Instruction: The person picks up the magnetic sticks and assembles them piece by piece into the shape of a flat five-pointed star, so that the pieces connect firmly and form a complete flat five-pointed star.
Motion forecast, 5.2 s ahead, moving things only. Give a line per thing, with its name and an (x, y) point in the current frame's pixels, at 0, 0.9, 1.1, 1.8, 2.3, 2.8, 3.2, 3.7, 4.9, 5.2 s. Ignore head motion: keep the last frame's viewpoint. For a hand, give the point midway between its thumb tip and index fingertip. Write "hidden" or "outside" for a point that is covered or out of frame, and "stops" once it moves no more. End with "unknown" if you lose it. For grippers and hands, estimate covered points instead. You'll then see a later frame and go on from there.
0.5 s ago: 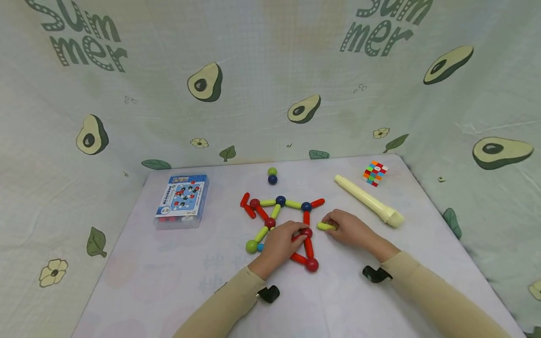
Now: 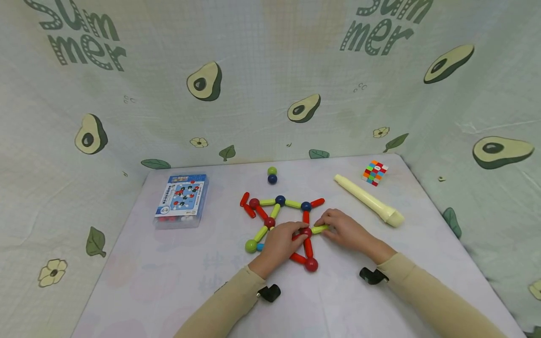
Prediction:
red magnetic stick: (317, 203) (319, 207) (319, 211) stops
dark blue magnetic ball: (272, 178) (272, 178) (272, 178) (272, 178) (272, 178) (272, 178) (272, 178) (274, 180) (330, 208) (335, 219)
right hand: (321, 234) (322, 210) (323, 214) (325, 215) (319, 203) (300, 186) (281, 178) (275, 182) (332, 212) (337, 222)

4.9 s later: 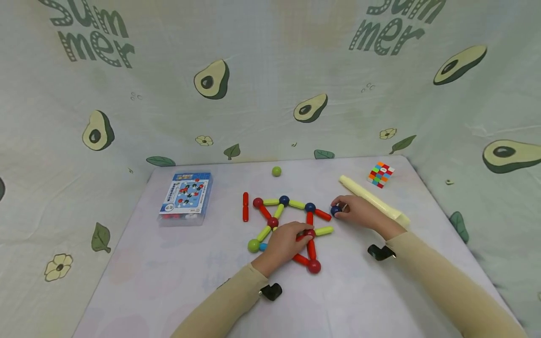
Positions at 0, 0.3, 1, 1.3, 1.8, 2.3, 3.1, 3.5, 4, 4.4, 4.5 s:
magnetic stick-and-ball star frame: (289, 226) (289, 227) (291, 226) (292, 226) (292, 225) (293, 224) (293, 224) (293, 223) (292, 223) (297, 220) (300, 220)
lime green magnetic stick: (325, 231) (325, 231) (325, 231) (325, 231) (325, 231) (325, 231) (325, 231) (325, 231) (325, 231) (316, 201) (312, 198)
red magnetic stick: (323, 215) (323, 215) (323, 215) (323, 215) (323, 215) (323, 215) (323, 215) (323, 215) (323, 215) (305, 194) (300, 193)
dark blue magnetic ball: (336, 209) (340, 221) (336, 222) (336, 222) (336, 221) (336, 222) (336, 222) (335, 223) (335, 221) (317, 191) (310, 187)
left hand: (315, 235) (315, 235) (315, 235) (315, 235) (320, 233) (322, 234) (316, 235) (296, 228) (279, 226) (287, 237) (293, 244)
right hand: (337, 213) (342, 223) (339, 222) (338, 222) (338, 223) (338, 224) (336, 225) (336, 224) (312, 266) (337, 234) (342, 224)

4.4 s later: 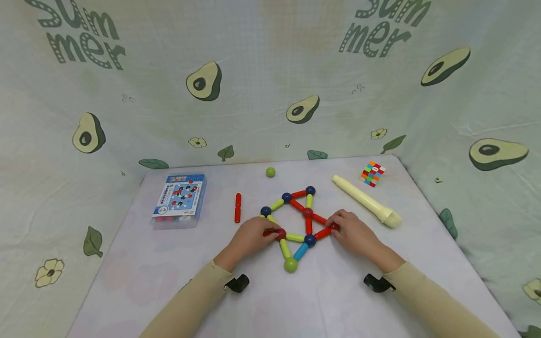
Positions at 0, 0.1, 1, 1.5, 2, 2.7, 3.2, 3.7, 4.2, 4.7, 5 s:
magnetic stick-and-ball star frame: (291, 220) (293, 220) (300, 221) stops
lime green magnetic stick: (309, 201) (305, 197) (294, 196) stops
red magnetic stick: (298, 194) (293, 193) (281, 198) stops
dark blue magnetic ball: (310, 191) (304, 187) (285, 188) stops
red magnetic stick: (238, 215) (238, 215) (238, 215) (238, 215) (236, 212) (233, 211) (259, 229) (269, 233) stops
red magnetic stick: (238, 200) (238, 200) (238, 200) (238, 200) (240, 200) (249, 206) stops
left hand: (281, 237) (288, 244) (279, 237) (266, 229) (238, 212) (236, 213) (260, 224) (268, 229) stops
right hand: (331, 233) (335, 223) (312, 229) (286, 240) stops

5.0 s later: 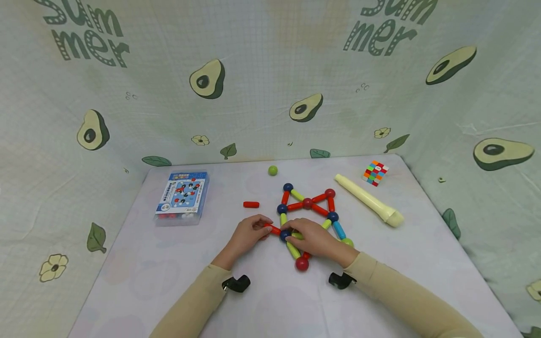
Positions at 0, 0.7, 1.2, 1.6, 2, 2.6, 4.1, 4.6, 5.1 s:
red magnetic stick: (251, 205) (251, 205) (252, 207) (262, 208) (268, 208) stops
left hand: (273, 228) (250, 206) (252, 209) (262, 211) (269, 211) (268, 212) (264, 187) (267, 176) (275, 170)

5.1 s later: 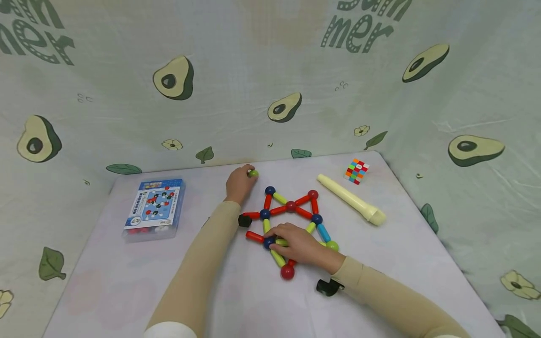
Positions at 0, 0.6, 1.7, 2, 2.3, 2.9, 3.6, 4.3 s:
lime green magnetic ball: (253, 174) (246, 179) (235, 205) (235, 213) (235, 218) (237, 218) (238, 224) (241, 230)
left hand: (256, 173) (248, 179) (237, 206) (238, 214) (238, 219) (238, 215) (240, 224) (243, 231)

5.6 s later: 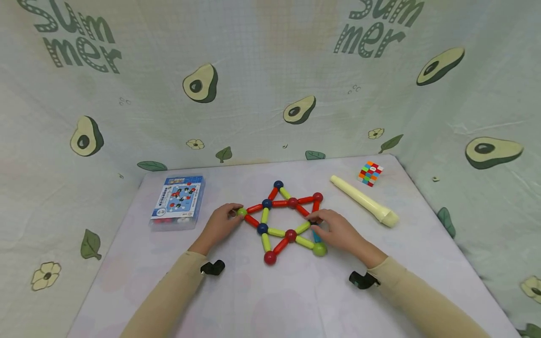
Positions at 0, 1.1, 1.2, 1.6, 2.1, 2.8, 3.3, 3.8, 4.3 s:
left hand: (244, 214) (243, 212) (248, 214) (264, 228) (265, 232) (264, 232) (262, 220) (260, 230) (260, 233)
right hand: (311, 226) (314, 223) (314, 222) (312, 221) (310, 221) (307, 222) (307, 222) (299, 217) (264, 214)

